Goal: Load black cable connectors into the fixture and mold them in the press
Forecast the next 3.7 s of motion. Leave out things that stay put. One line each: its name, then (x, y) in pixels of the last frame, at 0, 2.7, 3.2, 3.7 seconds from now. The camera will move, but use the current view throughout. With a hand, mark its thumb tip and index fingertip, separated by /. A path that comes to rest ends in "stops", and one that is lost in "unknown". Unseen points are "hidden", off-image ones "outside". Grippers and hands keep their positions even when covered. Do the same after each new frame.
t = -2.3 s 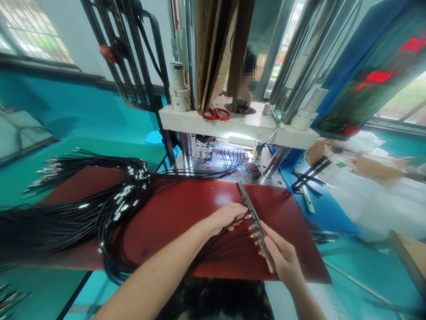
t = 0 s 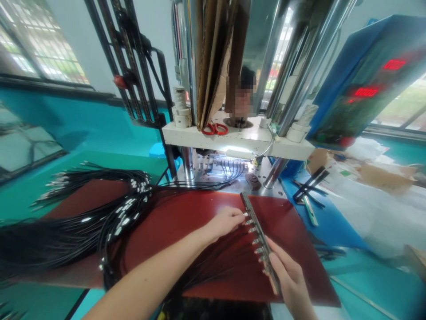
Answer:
long metal fixture bar: hidden hidden (227, 174) (258, 197)
bunch of black cables with connectors: (223, 260) hidden hidden (223, 235)
bunch of black cables with connectors: (216, 185) (211, 181) (236, 202) hidden
left hand: (247, 216)/(243, 226) (218, 187)/(218, 189) (240, 197)/(251, 209) unknown

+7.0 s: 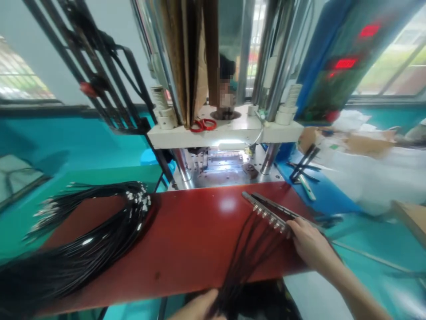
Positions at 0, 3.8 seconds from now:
bunch of black cables with connectors: (241, 258) (225, 193)
right hand: (298, 232)/(287, 229) (237, 162)/(232, 161)

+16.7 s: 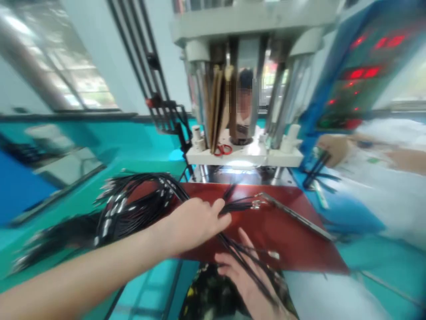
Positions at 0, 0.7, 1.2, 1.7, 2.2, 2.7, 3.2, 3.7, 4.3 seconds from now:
bunch of black cables with connectors: (223, 210) (262, 237) (272, 229) (269, 226) (270, 218) (272, 221) (281, 230) (276, 221) (281, 226)
left hand: (208, 221)/(220, 221) (281, 233)/(274, 243) (295, 221)/(292, 229) (296, 227)/(296, 231) (290, 214)/(288, 215) (291, 221)/(288, 225) (296, 234)/(296, 237) (293, 221)/(292, 224) (299, 229)/(293, 231)
right hand: (255, 250)/(243, 227) (297, 217)/(286, 200) (286, 196)/(274, 195) (285, 198)/(275, 196) (314, 230)/(305, 217) (303, 236)/(300, 237) (309, 222)/(297, 228) (306, 224)/(295, 219) (307, 225)/(299, 217)

